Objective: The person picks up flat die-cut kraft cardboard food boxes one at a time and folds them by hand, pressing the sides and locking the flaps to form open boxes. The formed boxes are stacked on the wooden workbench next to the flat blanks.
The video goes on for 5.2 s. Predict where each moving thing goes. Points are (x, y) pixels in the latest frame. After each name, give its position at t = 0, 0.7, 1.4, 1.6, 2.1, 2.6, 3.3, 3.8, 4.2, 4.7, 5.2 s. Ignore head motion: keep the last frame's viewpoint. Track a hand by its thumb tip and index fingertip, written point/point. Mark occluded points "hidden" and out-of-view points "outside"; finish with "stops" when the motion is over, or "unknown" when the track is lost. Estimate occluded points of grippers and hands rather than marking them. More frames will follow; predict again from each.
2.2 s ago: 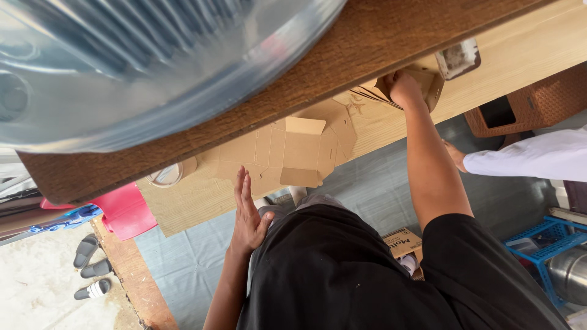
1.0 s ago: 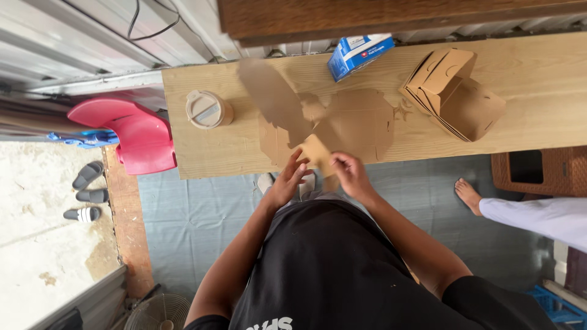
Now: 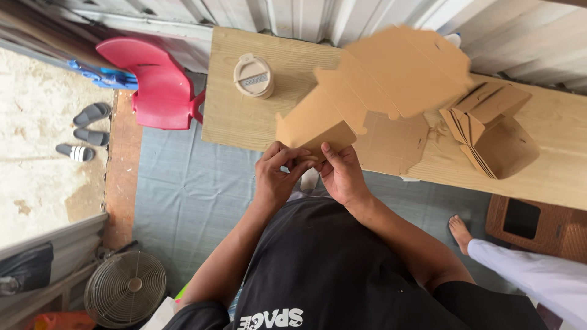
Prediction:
kraft cardboard clamshell food box: (358, 96) (374, 127) (357, 133) (359, 130) (353, 134) (333, 161) (339, 172) (338, 178) (341, 174) (354, 156) (355, 174)
left hand: (312, 162)/(306, 149) (309, 152)/(299, 148) (307, 156)/(293, 117) (304, 169)/(299, 132) (321, 177)/(307, 135) (333, 205)/(338, 186) (324, 211)/(329, 204) (326, 207)/(324, 204) (343, 212)/(337, 187) (341, 207)/(318, 138) (320, 165)/(317, 144)
right hand: (327, 143)/(319, 139) (323, 150)/(314, 138) (326, 156)/(316, 142) (329, 159)/(319, 146) (338, 175)/(339, 145) (347, 209)/(342, 201) (347, 203)/(339, 205) (344, 204)/(334, 200) (343, 207)/(334, 204) (356, 170)/(335, 148) (328, 202)/(326, 194)

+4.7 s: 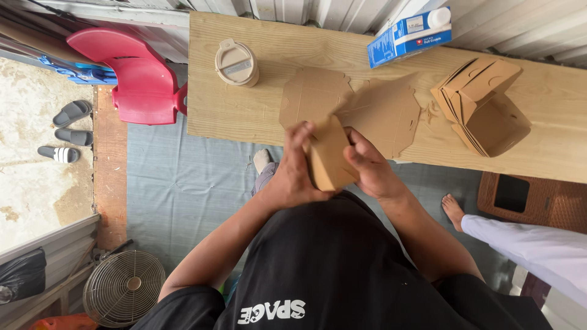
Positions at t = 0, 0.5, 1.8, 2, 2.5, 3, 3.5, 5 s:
kraft cardboard clamshell food box: (347, 138) (349, 156) (353, 183) (353, 183) (353, 181) (350, 181) (350, 180) (352, 165)
left hand: (337, 191)/(308, 121) (312, 149)/(308, 128) (318, 181)/(327, 160) (313, 181)/(318, 157) (318, 172)/(314, 158) (319, 182)/(313, 159) (318, 189)/(312, 162) (307, 183)/(318, 154)
right hand: (349, 152)/(327, 131) (323, 186)/(320, 179) (328, 180)/(331, 188) (328, 181)/(333, 189) (330, 179)/(326, 182) (329, 180)/(324, 184) (329, 180)/(323, 184) (321, 175)/(318, 178)

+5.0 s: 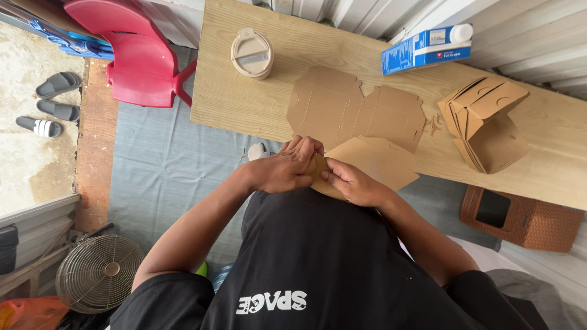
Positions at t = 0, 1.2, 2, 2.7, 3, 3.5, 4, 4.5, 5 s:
kraft cardboard clamshell food box: (353, 167) (331, 159) (383, 81) (363, 85) (357, 92) (338, 98) (318, 118) (347, 91) (318, 96)
left hand: (308, 180)/(321, 152) (335, 129)/(344, 120) (351, 124)/(344, 110) (341, 107)/(330, 100) (335, 116)/(329, 104) (339, 123)/(315, 31) (267, 79)/(300, 23) (302, 108)/(332, 106) (313, 100)/(312, 103)
right hand: (321, 174)/(317, 176) (336, 151)/(324, 134) (359, 103)/(370, 83) (372, 107)/(364, 83) (366, 111)/(359, 89) (361, 111)/(349, 90) (305, 153)/(314, 108) (323, 112)/(333, 76) (405, 104)/(392, 91)

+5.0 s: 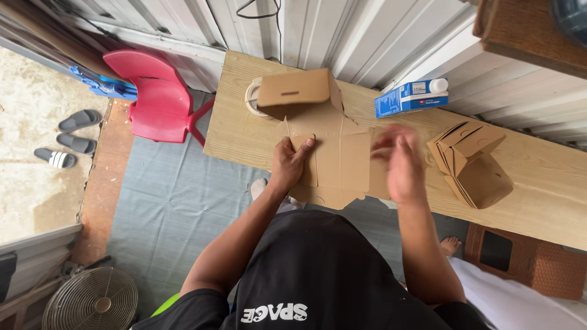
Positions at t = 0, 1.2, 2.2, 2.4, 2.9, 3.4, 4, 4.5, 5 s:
kraft cardboard clamshell food box: (316, 136) (345, 143) (344, 142) (354, 134) (348, 133) (354, 141) (354, 140) (334, 144) (334, 150)
left hand: (312, 139)/(312, 141) (322, 142)/(326, 151) (281, 169)/(295, 147) (296, 174)/(310, 155) (316, 175)/(307, 170) (316, 165)/(306, 165) (317, 170)/(315, 161) (303, 185)/(302, 147) (312, 186)/(303, 150)
right hand: (390, 143)/(379, 132) (358, 149)/(346, 163) (351, 175)/(329, 174) (340, 161)/(335, 150) (335, 160)/(330, 154) (337, 163)/(328, 155) (341, 160)/(332, 151) (333, 167)/(320, 159) (334, 184)/(333, 160)

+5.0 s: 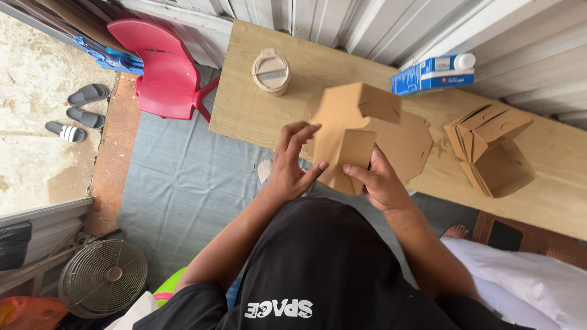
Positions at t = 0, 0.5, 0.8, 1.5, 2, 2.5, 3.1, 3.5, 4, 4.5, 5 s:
kraft cardboard clamshell food box: (349, 130) (344, 187) (344, 190) (345, 191) (345, 185) (354, 166) (352, 176) (366, 156) (375, 157) (346, 198) (365, 203)
left hand: (324, 167)/(316, 129) (326, 206)/(338, 194) (322, 209)/(333, 199) (330, 205)/(329, 195) (339, 203)/(325, 155) (343, 205)/(328, 130) (319, 182)/(343, 135) (316, 162)/(335, 129) (327, 158)/(326, 123) (336, 185)/(343, 160) (332, 189)/(347, 165)
right hand: (347, 167)/(347, 140) (348, 203)/(341, 198) (346, 199)/(338, 201) (348, 199)/(338, 196) (352, 193)/(349, 195) (377, 162)/(351, 154) (347, 170)/(366, 161) (369, 151)/(385, 148) (339, 180)/(340, 173) (342, 184)/(341, 185) (340, 194)/(341, 196)

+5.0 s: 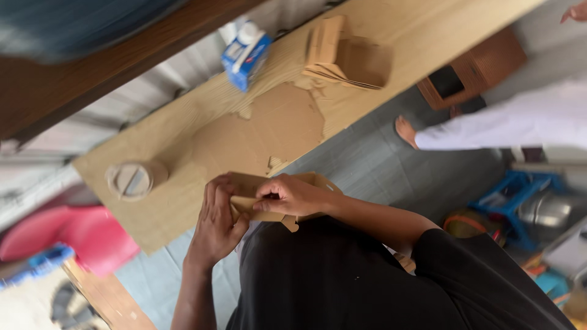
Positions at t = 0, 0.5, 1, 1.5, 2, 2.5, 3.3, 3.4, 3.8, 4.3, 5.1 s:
kraft cardboard clamshell food box: (280, 197) (290, 228) (299, 279) (324, 283) (374, 248) (384, 243) (381, 228) (383, 230) (382, 243) (375, 246) (378, 235)
left hand: (245, 215)/(235, 189) (260, 229)/(248, 206) (272, 269)/(268, 246) (309, 271)/(302, 250) (365, 282)/(376, 269) (374, 269)/(372, 258) (374, 257)/(370, 256) (377, 258)/(373, 257) (375, 260)/(377, 256) (379, 270)/(360, 217) (348, 239)/(349, 214)
right hand: (256, 211)/(262, 208) (263, 230)/(262, 224) (274, 264)/(283, 268) (299, 267)/(301, 265) (393, 233)/(381, 221) (402, 243)/(396, 229) (397, 243)/(388, 228) (399, 245)/(389, 229) (400, 244)/(390, 229) (394, 246)/(386, 231) (378, 242)/(371, 238)

